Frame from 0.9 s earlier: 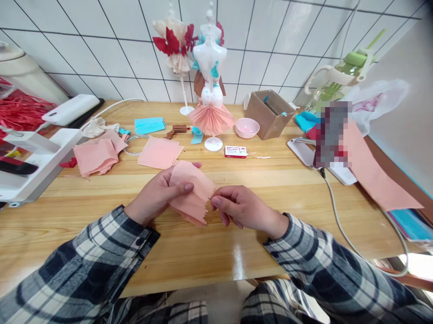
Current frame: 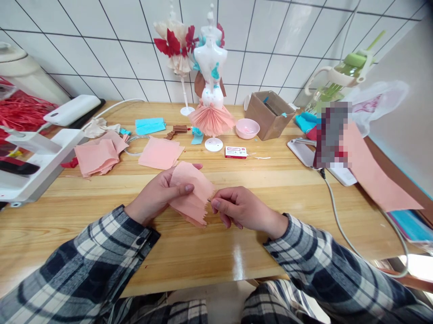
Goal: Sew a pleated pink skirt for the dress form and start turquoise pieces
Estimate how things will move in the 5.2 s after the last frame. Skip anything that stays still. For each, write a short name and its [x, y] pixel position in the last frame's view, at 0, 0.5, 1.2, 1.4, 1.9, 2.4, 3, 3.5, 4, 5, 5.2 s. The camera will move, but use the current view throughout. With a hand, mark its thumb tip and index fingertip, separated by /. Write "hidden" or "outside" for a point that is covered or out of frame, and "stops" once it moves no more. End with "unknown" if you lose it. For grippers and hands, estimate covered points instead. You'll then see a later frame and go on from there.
small dark thread snips: [215, 202] [214, 199] [213, 195] [212, 193] [214, 193] [215, 194] stops
left hand: [195, 186]/[199, 167] [194, 185]/[198, 167] [191, 175]/[193, 181] [189, 173]/[192, 178] [192, 178]/[195, 176] [193, 178]/[197, 169] [193, 179]/[197, 168] [194, 179]/[197, 169] stops
right hand: [210, 201]/[214, 214] [210, 198]/[211, 210] [212, 193]/[212, 208] [214, 190]/[213, 207] [213, 191]/[213, 205] [213, 193]/[213, 204] [212, 195]/[215, 207] stops

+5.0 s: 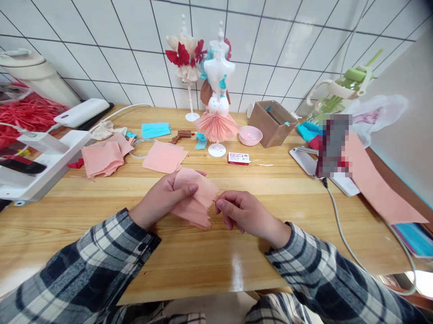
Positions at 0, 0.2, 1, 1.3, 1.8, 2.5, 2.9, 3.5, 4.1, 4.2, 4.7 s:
pink fabric piece with zigzag edge: [196, 198] [195, 198] [196, 194] [196, 194] [196, 195] [194, 194] [195, 194] [196, 196] [204, 205] [205, 202] [196, 192]
small dark thread snips: [218, 202] [218, 203] [218, 204] [218, 203] [218, 205] [217, 205] [231, 198] [225, 208] [233, 194] [233, 193] [228, 204]
left hand: [200, 186]/[203, 176] [200, 186]/[203, 175] [200, 186]/[202, 175] [200, 187]/[203, 175] [200, 187]/[203, 176] [198, 184]/[200, 174] [199, 180]/[204, 178] [193, 173]/[199, 174] [190, 182]/[214, 189] [197, 191]/[216, 195] [200, 184]/[206, 179]
right hand: [215, 203]/[218, 215] [215, 203]/[217, 216] [215, 204]/[217, 216] [215, 203]/[216, 216] [215, 204]/[217, 216] [215, 205]/[218, 217] [213, 207]/[219, 206] [208, 220]/[210, 211] [217, 201]/[221, 203] [217, 201]/[219, 201] [225, 190]/[215, 206]

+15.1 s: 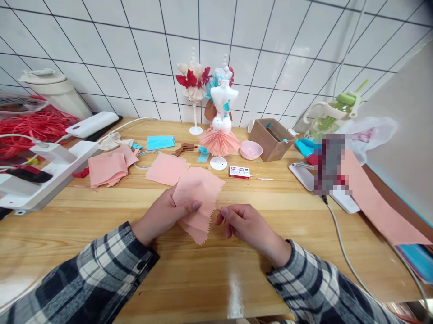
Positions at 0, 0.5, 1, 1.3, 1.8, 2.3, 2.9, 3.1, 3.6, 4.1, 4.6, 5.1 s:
small dark thread snips: [221, 212] [221, 216] [221, 215] [221, 216] [222, 214] [222, 216] [221, 218] [221, 219] [220, 223] [221, 219] stops
left hand: [205, 203]/[203, 190] [207, 205]/[203, 197] [206, 206]/[203, 198] [207, 207]/[204, 200] [206, 205]/[204, 199] [206, 208]/[204, 200] [206, 210]/[205, 203] [206, 209]/[206, 201] [207, 210]/[205, 205] [206, 207]/[203, 195] [206, 207]/[202, 193] [207, 207]/[201, 188]
right hand: [220, 208]/[216, 226] [218, 212]/[215, 229] [218, 211]/[214, 230] [218, 213]/[215, 231] [219, 212]/[215, 228] [219, 214]/[217, 232] [218, 216]/[217, 234] [218, 216]/[217, 235] [216, 219]/[217, 237] [217, 217]/[217, 233] [216, 218]/[215, 234] [218, 215]/[216, 231]

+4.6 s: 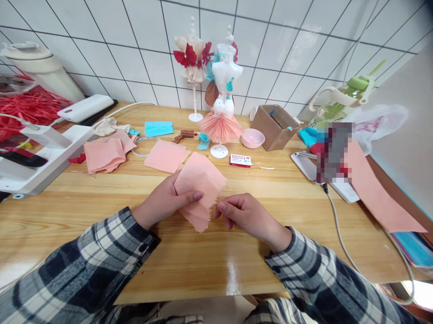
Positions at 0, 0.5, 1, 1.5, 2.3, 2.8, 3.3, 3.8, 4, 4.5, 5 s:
left hand: [206, 193]/[202, 180] [207, 193]/[201, 175] [206, 190]/[200, 170] [206, 191]/[201, 169] [206, 191]/[200, 168] [206, 190]/[199, 167] [207, 190]/[199, 167] [206, 189]/[198, 166] [204, 188]/[197, 164] [204, 190]/[198, 166] [205, 192]/[199, 167]
right hand: [216, 204]/[215, 220] [218, 201]/[216, 217] stops

